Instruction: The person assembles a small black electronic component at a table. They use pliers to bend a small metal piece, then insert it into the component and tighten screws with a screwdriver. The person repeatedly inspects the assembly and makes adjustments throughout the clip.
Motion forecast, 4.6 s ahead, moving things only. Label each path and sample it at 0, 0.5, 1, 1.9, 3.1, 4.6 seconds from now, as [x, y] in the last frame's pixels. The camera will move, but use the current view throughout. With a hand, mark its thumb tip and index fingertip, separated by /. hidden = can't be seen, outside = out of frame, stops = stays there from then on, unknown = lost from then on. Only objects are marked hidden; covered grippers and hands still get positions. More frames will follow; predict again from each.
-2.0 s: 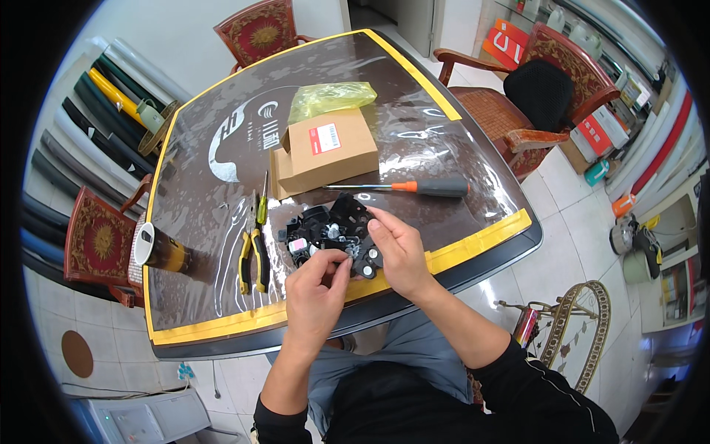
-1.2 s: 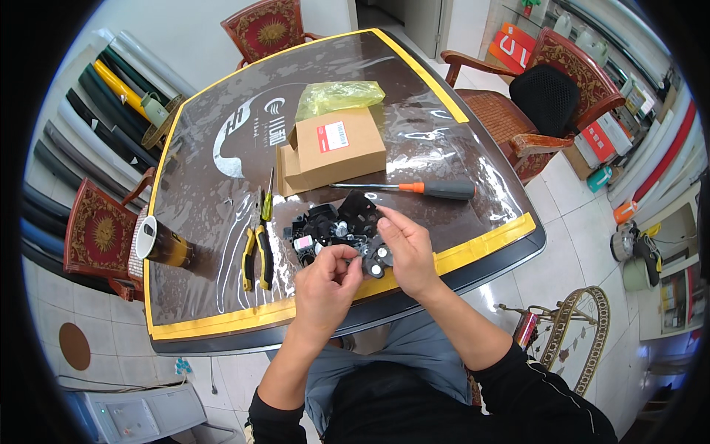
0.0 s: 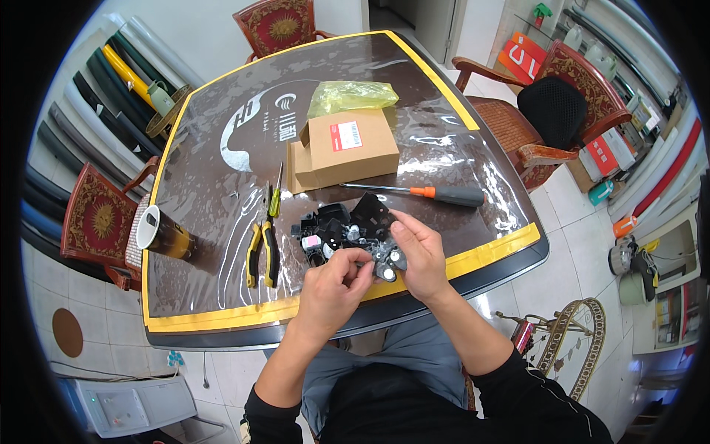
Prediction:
black latch mechanism with metal studs: hidden [375, 236] [374, 236] [372, 236] [371, 236] [394, 224]
small metal spring: [373, 260] [374, 259] [372, 258] [365, 263] [340, 271] [346, 316]
left hand: [370, 265]/[364, 257] [370, 266]/[365, 259] [370, 263]/[364, 255] [357, 267]/[355, 261] [338, 274]/[334, 268] [344, 321]/[344, 312]

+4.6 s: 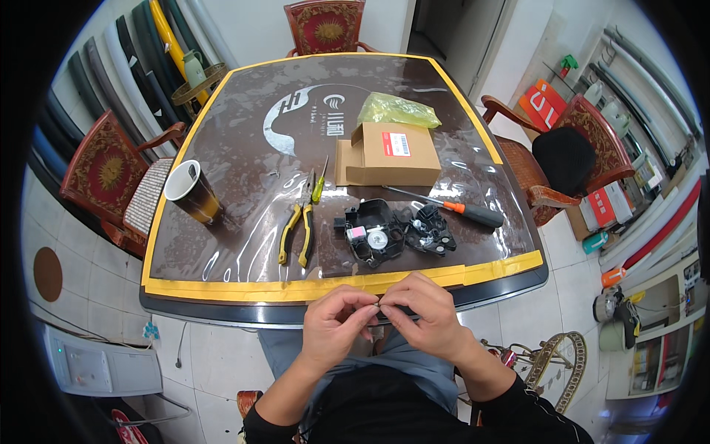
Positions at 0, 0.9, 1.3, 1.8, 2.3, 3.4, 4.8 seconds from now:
yellow and black needle-nose pliers: [301, 218] [301, 218] [299, 227] [362, 358] [365, 361] stops
small metal spring: [378, 303] [284, 303] [281, 314] [307, 331] [308, 334] [306, 344] [315, 335]
left hand: [373, 309]/[374, 300] [282, 309]/[280, 302] [273, 321]/[279, 311] [298, 331]/[308, 328] [303, 338]/[309, 328] [303, 344]/[308, 338] [313, 337]/[311, 333]
right hand: [384, 310]/[386, 303] [275, 236]/[306, 193] [286, 235]/[310, 206] [358, 376]/[344, 355] [364, 377]/[351, 354] stops

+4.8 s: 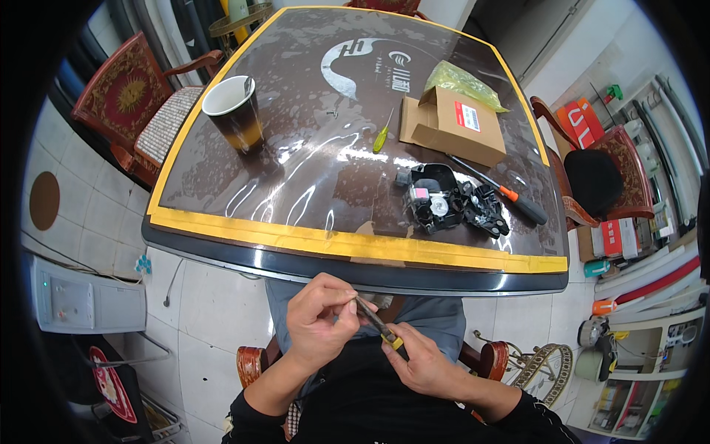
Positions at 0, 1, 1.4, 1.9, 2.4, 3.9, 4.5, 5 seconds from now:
yellow and black needle-nose pliers: [393, 339] [395, 335] [397, 329] [398, 327] [400, 314] [412, 349] stops
left hand: [352, 299]/[353, 295] [346, 300]/[350, 296] [352, 302]/[352, 293] [349, 299]/[349, 296] [348, 291]/[345, 294] [362, 307]/[365, 300] [367, 309]/[366, 304] [366, 308]/[360, 305]
right hand: [383, 352]/[382, 326] [388, 347]/[386, 321] [394, 340]/[394, 312] [396, 342]/[394, 308] [417, 322]/[415, 290] [417, 367]/[389, 355] [418, 366]/[393, 359] [405, 362]/[397, 350]

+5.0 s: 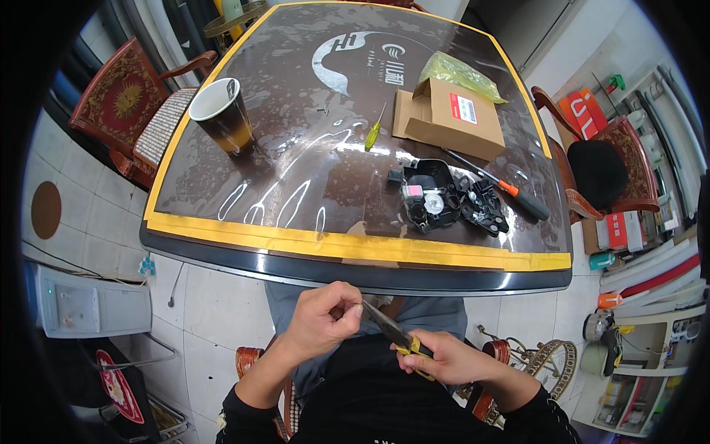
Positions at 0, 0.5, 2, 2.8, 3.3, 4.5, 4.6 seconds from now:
right hand: [401, 363]/[393, 351] [408, 348]/[407, 324] [399, 356]/[393, 336] [395, 353]/[392, 329] [394, 350]/[393, 322] [402, 350]/[396, 323] [402, 350]/[396, 322]

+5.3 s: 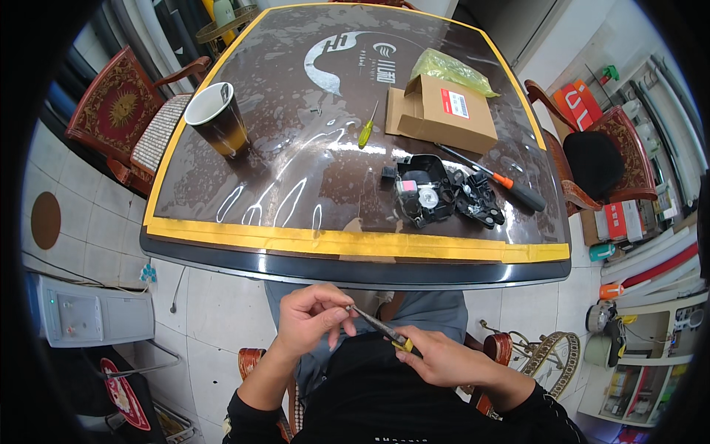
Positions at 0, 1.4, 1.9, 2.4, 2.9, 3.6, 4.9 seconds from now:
small metal spring: [349, 307] [337, 322] [339, 320] [340, 309] [342, 299] [339, 295] [341, 301]
left hand: [341, 312]/[346, 303] [328, 320]/[334, 317] [330, 316]/[333, 317] [334, 306]/[336, 309] [341, 304]/[344, 294] [333, 296]/[338, 292] [338, 300]/[341, 301]
right hand: [397, 357]/[391, 334] [393, 368]/[382, 354] [400, 360]/[391, 338] [406, 353]/[398, 326] [397, 348]/[393, 323] [393, 364]/[382, 356] [387, 362]/[379, 356]

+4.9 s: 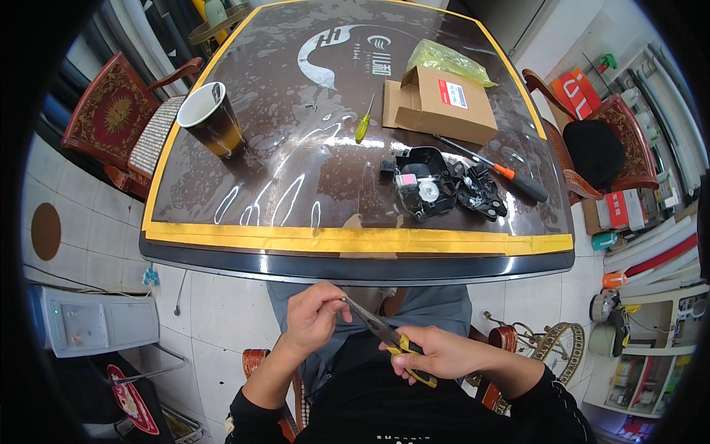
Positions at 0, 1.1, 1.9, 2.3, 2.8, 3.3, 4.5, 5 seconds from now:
black latch mechanism with metal studs: [480, 191] [480, 191] [480, 191] [480, 191] [480, 191] [480, 191] [472, 198] [480, 207]
yellow and black needle-nose pliers: [399, 345] [394, 345] [454, 278] [526, 173] [503, 183] [502, 188] [500, 193] [500, 193]
small metal spring: [343, 299] [335, 290] [327, 289] [340, 287] [407, 268] [447, 240] [445, 226] [452, 231]
left hand: [340, 298]/[343, 299] [331, 292]/[333, 286] [322, 289]/[322, 283] [336, 286]/[334, 279] [399, 266]/[402, 257] [439, 243]/[445, 235] [437, 225]/[441, 219] [448, 232]/[446, 229]
right hand: [391, 359]/[383, 353] [387, 358]/[372, 349] [447, 304]/[439, 283] [522, 182]/[524, 153] [505, 193]/[508, 165] [504, 196]/[511, 171] [495, 200]/[497, 192] [483, 230]/[511, 205]

